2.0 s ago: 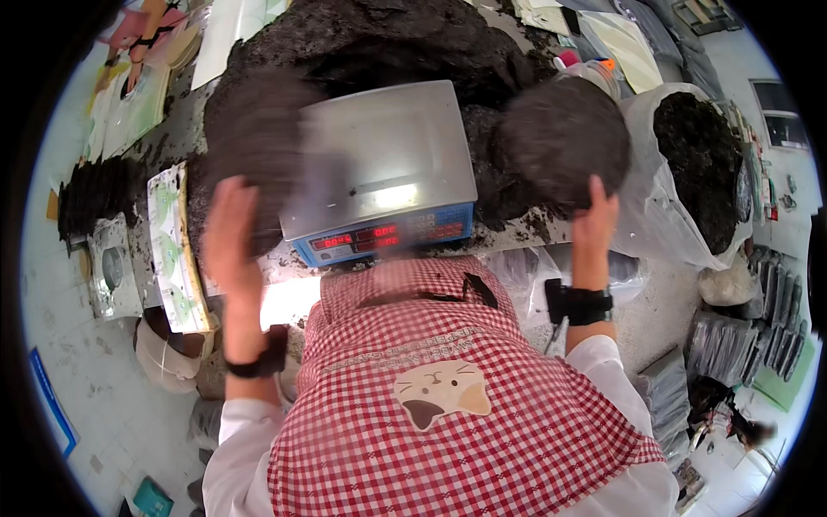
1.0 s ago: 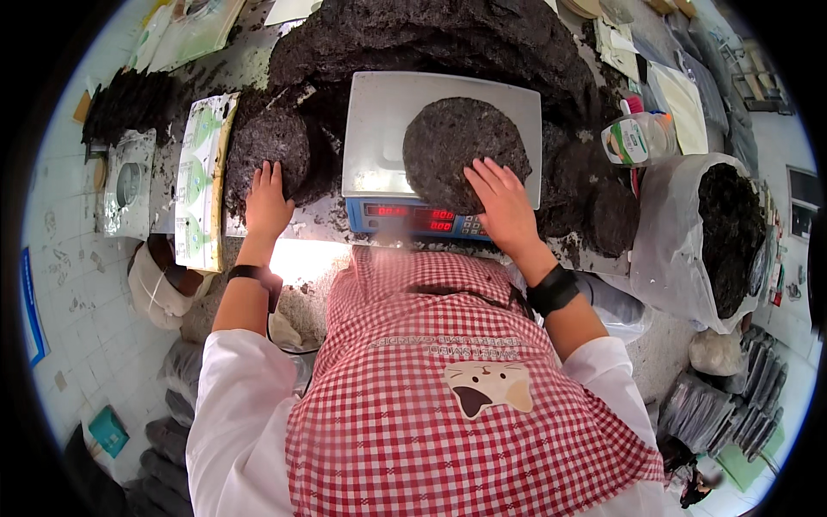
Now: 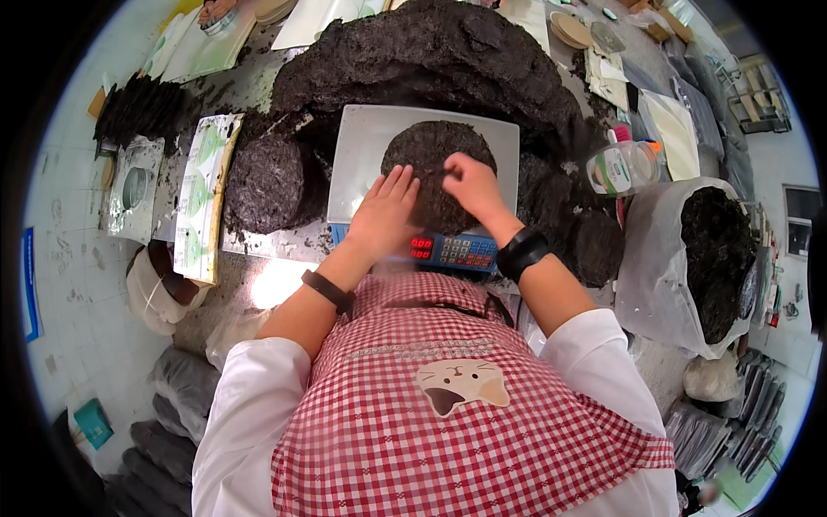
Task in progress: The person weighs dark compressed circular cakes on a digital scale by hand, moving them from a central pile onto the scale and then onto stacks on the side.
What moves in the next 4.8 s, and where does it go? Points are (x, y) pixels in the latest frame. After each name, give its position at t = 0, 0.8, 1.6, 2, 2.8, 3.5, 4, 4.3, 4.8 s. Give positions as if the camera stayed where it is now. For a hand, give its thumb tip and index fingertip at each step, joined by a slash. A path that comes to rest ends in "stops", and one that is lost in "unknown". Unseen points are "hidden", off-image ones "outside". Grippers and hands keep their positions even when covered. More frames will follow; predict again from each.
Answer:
dark round seaweed cake: (438, 174) (437, 174) (597, 236) (596, 236) (592, 237) (592, 237) hidden hidden hidden
dark round seaweed cake: (266, 184) (266, 184) (266, 184) (266, 184) (429, 171) (415, 185) (612, 237) (600, 233) (600, 233)
dark round seaweed cake: hidden hidden (266, 176) (266, 176) (266, 176) (266, 176) (275, 146) (435, 175) (426, 177)
left hand: (415, 229)/(415, 180) (287, 220)/(263, 184) (312, 168)/(287, 161) (288, 215)/(279, 180) (403, 230)/(393, 177) (287, 221)/(264, 185) (259, 192)/(265, 158) (413, 232)/(418, 181) (350, 209)/(349, 170)
right hand: (445, 179)/(448, 160) (453, 225)/(454, 189) (597, 252)/(611, 250) (481, 144)/(515, 79) (408, 187)/(410, 173) (433, 239)/(426, 205) (617, 266)/(619, 267) (566, 212)/(588, 189) (438, 142)/(435, 103)

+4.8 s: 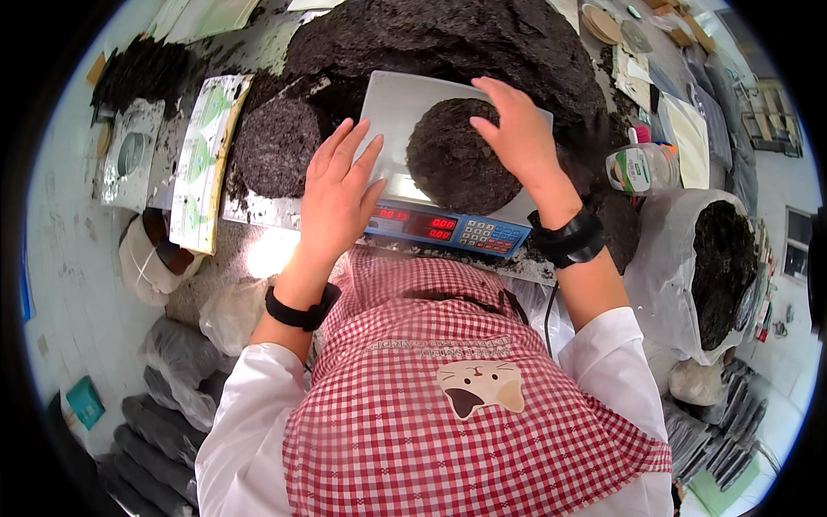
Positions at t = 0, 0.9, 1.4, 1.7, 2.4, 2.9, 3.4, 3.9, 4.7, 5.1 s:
dark round seaweed cake: (465, 156) (478, 155) (468, 163) (471, 147) (446, 156) (456, 142) hidden hidden hidden hidden
torn dark seaweed piece: hidden (607, 191) (623, 219) (582, 151) hidden hidden hidden hidden hidden hidden
dark round seaweed cake: (278, 147) (278, 147) (278, 147) (278, 147) (278, 147) (278, 147) (278, 147) (277, 143) (382, 124) (472, 154)
dark round seaweed cake: hidden hidden hidden hidden hidden hidden hidden hidden (339, 116) (280, 126)
left hand: (378, 183)/(383, 140) (443, 144)/(454, 81) (448, 214)/(471, 184) (428, 126)/(427, 121) (391, 175)/(403, 143) (333, 182)/(325, 138) (297, 199)/(289, 157) (277, 173)/(273, 143) (368, 215)/(362, 147) (255, 167)/(250, 150)
right hand: (477, 120)/(479, 80) (625, 185)/(623, 168) (633, 223)/(634, 210) (587, 153)/(581, 137) (581, 96)/(587, 89) (508, 141)/(501, 127) (570, 66)/(583, 65) (489, 154)/(500, 116) (393, 214)/(401, 146) (466, 232)/(478, 180)

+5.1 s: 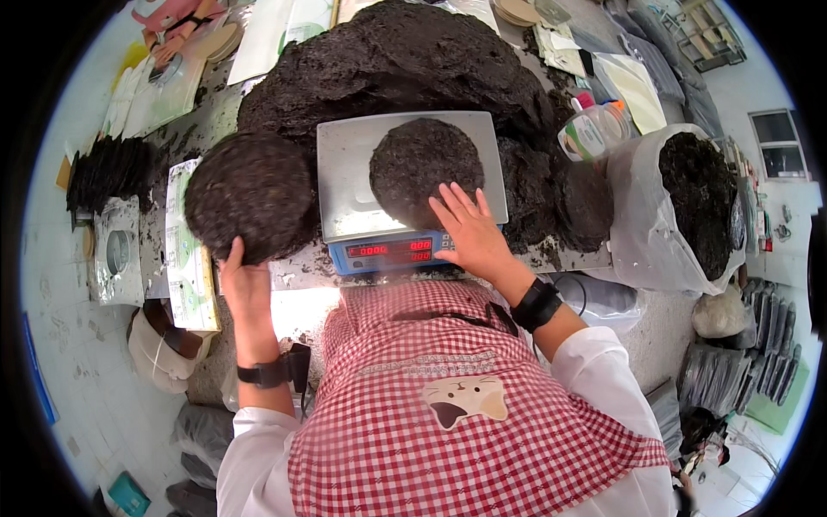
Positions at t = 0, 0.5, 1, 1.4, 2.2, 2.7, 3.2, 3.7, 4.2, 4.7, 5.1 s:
dark round seaweed cake: (426, 174) (430, 177) (422, 158) (426, 167) (423, 166) (421, 167) (413, 100) hidden hidden hidden hidden
dark round seaweed cake: (249, 196) (204, 170) (247, 166) (245, 181) (178, 215) (173, 230) (171, 234) (246, 233) (405, 173) (460, 181) (460, 181)
left hand: (238, 238)/(229, 224) (223, 229)/(221, 211) (250, 214)/(259, 182) (256, 242)/(253, 209) (210, 270)/(208, 251) (201, 277)/(200, 267) (202, 278)/(201, 262) (269, 265)/(265, 250) (282, 253)/(263, 218) (300, 247)/(286, 202) (311, 257)/(296, 212)
right hand: (442, 247)/(438, 196) (451, 194)/(465, 125) (461, 168)/(470, 147) (507, 194)/(528, 170) (438, 221)/(429, 181) (431, 218)/(425, 164) (476, 147)/(442, 120) (362, 169)/(358, 126) (457, 245)/(443, 213) (525, 205)/(553, 199) (534, 181)/(539, 178)

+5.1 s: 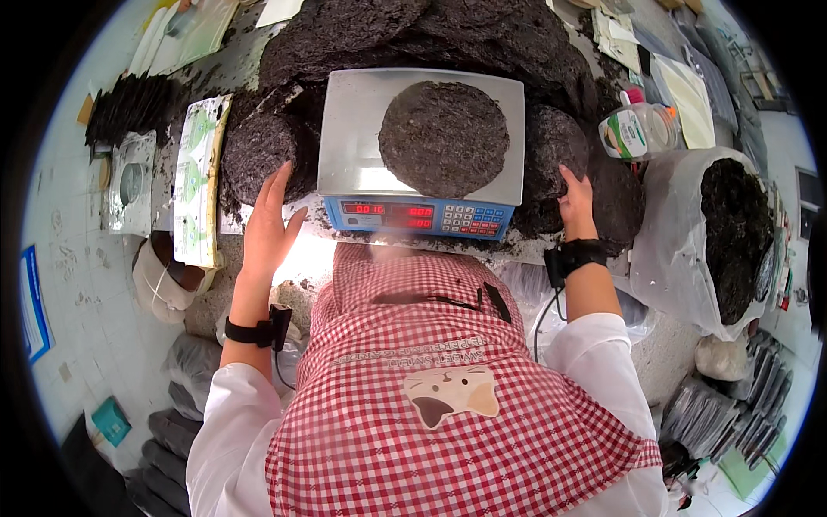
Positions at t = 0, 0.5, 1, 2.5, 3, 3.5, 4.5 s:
dark round seaweed cake: (443, 138) (443, 138) (432, 139) outside (506, 12) (506, 12) hidden
thin dark seaweed sheet: (556, 153) (483, 112) (525, 136) hidden hidden hidden (421, 118)
dark round seaweed cake: (262, 156) (262, 156) (262, 156) (262, 156) (209, 142) (417, 142) (417, 142)
left hand: (301, 209)/(289, 162) (411, 118)/(412, 71) (428, 141)/(429, 111) (286, 198)/(270, 158) (224, 182)/(212, 169) (282, 157)/(248, 139) (361, 158)/(360, 103)
right hand: (562, 165)/(569, 163) (527, 109)/(524, 92) (536, 126)/(539, 115) (566, 32)/(567, 32) (555, 96)/(550, 89) (543, 151)/(551, 127) (452, 144)/(465, 122)

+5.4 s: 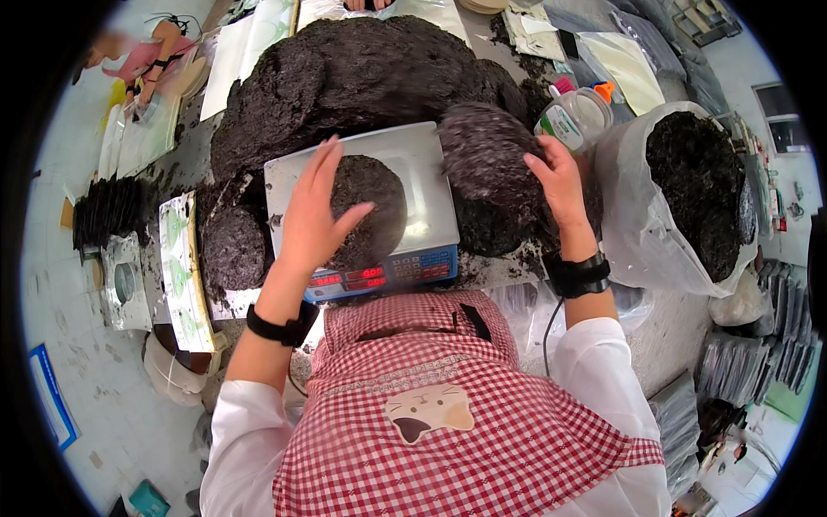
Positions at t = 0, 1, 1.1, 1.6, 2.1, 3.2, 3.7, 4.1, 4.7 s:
dark round seaweed cake: (354, 211) (354, 211) (354, 211) (354, 211) (356, 209) (365, 216) (360, 212) (369, 213) (328, 46)
thin dark seaweed sheet: (234, 246) (233, 243) (233, 249) (423, 118) hidden hidden hidden hidden hidden
left hand: (363, 203)/(343, 141) (195, 259)/(196, 244) (193, 271)/(193, 256) (283, 182)/(282, 143) (366, 234)/(353, 194) (373, 252)/(361, 224) (367, 250)/(343, 199) (376, 262)/(364, 212) (262, 276)/(234, 245)
right hand: (525, 156)/(527, 140) (353, 157)/(368, 135) (381, 134)/(392, 117) (421, 159)/(420, 132) (461, 213)/(467, 190) (515, 151)/(518, 144) (385, 218)/(372, 184) (400, 219)/(400, 198) (374, 37)/(372, 31)

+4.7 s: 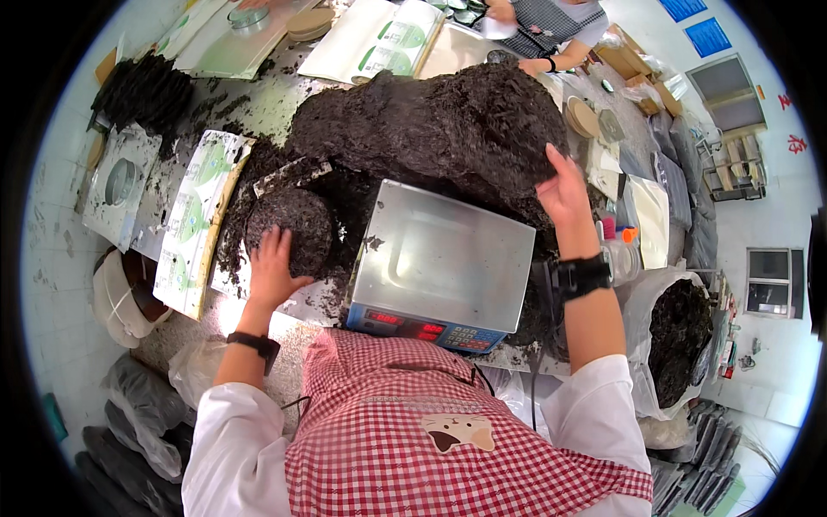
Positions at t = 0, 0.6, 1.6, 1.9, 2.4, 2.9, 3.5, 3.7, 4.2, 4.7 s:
dark round seaweed cake: (289, 231) (257, 216) (459, 292) (452, 286) (449, 278) (453, 274) stops
left hand: (301, 277)/(286, 230) (245, 252)/(247, 240) (282, 266)/(292, 232) (270, 269)/(287, 236) (422, 322)/(445, 280) (407, 287)/(405, 244) (450, 276)/(460, 237) (440, 282)/(449, 248) stops
right hand: (549, 146)/(543, 135) (478, 273)/(478, 250) (526, 303)/(578, 260) (463, 327)/(453, 304) (525, 285)/(549, 264) (539, 304)/(534, 281) (490, 284)/(514, 246) (455, 298)/(474, 262) (467, 272)/(469, 271) (505, 289)/(514, 278)

